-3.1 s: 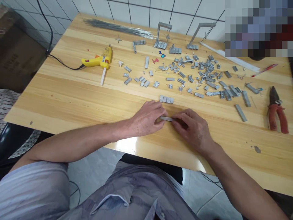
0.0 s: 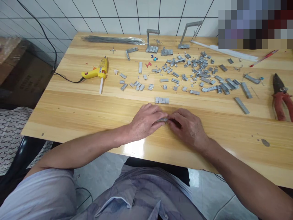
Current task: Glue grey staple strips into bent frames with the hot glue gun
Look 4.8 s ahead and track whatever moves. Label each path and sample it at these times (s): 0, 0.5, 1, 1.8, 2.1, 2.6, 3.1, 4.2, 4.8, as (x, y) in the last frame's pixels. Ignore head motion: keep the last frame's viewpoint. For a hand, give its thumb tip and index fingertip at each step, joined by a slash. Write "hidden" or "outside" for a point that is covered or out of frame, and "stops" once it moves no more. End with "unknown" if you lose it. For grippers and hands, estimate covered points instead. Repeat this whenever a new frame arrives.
right hand: (169, 119)/(168, 119) (169, 120)/(168, 120) (169, 119)/(168, 120) (172, 119)/(171, 119) (171, 119)/(171, 119) (173, 116)/(173, 120) (173, 115)/(171, 116) (172, 123)/(171, 125) (171, 122)/(169, 122)

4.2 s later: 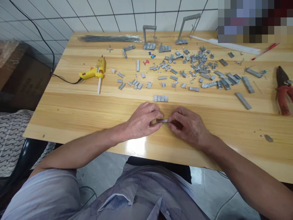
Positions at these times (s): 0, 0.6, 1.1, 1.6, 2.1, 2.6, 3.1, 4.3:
short grey staple strip: (160, 120) (160, 121) (162, 120) (162, 121) (162, 119) (164, 113) (168, 113) hidden
small grey staple strip: (166, 121) (166, 121) (166, 120) (166, 121) (169, 119) (171, 113) (175, 111) (175, 111)
long grey staple strip: (244, 101) (244, 101) (244, 101) (244, 101) (244, 101) (244, 101) hidden (160, 120)
left hand: (161, 121)/(163, 119) (163, 122)/(162, 120) (165, 120)/(162, 123) (165, 122)/(164, 119) (163, 118)/(163, 118) (163, 117)/(163, 110) (159, 115)/(152, 122) (157, 113)/(163, 116)
right hand: (172, 121)/(170, 123) (170, 120)/(169, 121) (169, 120)/(168, 120) (169, 120)/(168, 120) (169, 120)/(168, 116) (175, 114)/(172, 112) (213, 102)/(212, 96) (163, 124)/(164, 126)

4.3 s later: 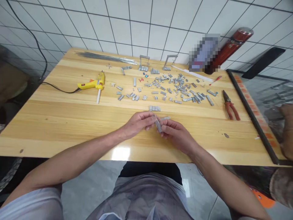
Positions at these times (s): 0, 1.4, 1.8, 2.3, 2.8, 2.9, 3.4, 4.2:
yellow hot glue gun: (97, 83) (97, 83) (97, 83) (97, 83) (97, 83) (101, 81) (132, 85) (151, 117)
short grey staple strip: hidden (151, 113) (154, 120) (150, 120) stops
small grey staple strip: (167, 118) (153, 112) (156, 119) (154, 118) stops
long grey staple strip: (158, 125) (166, 114) (174, 114) (175, 112) (175, 113) (175, 113) (178, 110) (172, 104)
left hand: (157, 118)/(159, 121) (155, 116)/(153, 118) (156, 121)/(155, 118) (108, 86)/(108, 86) (93, 88)/(94, 80) (95, 88)/(94, 80) (124, 94)/(124, 82) (142, 116)/(147, 111)
right hand: (161, 127)/(161, 129) (168, 116)/(165, 115) (173, 111)/(168, 113) (177, 110)/(172, 111) (177, 111)/(171, 111) (177, 111)/(171, 111) (180, 109)/(173, 109) (173, 102)/(171, 104)

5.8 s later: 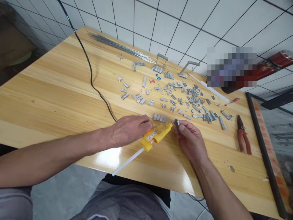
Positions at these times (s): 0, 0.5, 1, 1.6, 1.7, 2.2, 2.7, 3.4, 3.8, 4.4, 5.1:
yellow hot glue gun: (155, 135) (153, 128) (152, 128) (153, 131) (153, 131) (151, 124) (151, 124) (155, 135) (152, 126) (149, 127) (155, 135)
short grey staple strip: (152, 133) (152, 133) (152, 133) (152, 133) (152, 133) (152, 133) (152, 133) (156, 129) (158, 127) (164, 131) (183, 125)
small grey staple strip: (156, 130) (156, 130) (156, 130) (156, 130) (156, 130) (156, 130) (156, 130) (161, 126) (164, 123) (173, 124) (183, 134)
long grey staple strip: (178, 125) (177, 123) (177, 123) (177, 124) (177, 124) (169, 128) (169, 126) hidden hidden hidden (174, 129)
left hand: (144, 128)/(146, 129) (144, 126)/(145, 124) (142, 125)/(146, 123) (145, 128)/(147, 125) (144, 127)/(147, 125) (144, 124)/(144, 120) (144, 124)/(145, 121) (141, 132)/(147, 126) (153, 130)/(146, 121) (154, 132)/(147, 120) (152, 134)/(150, 132)
right hand: (178, 125)/(176, 123) (178, 126)/(177, 123) (177, 126)/(176, 123) (177, 126)/(177, 124) (177, 126)/(176, 124) (171, 129)/(168, 128) (173, 128)/(169, 127) (166, 133)/(163, 133) (165, 133)/(163, 129) (170, 125)/(166, 121) (182, 125)/(179, 121)

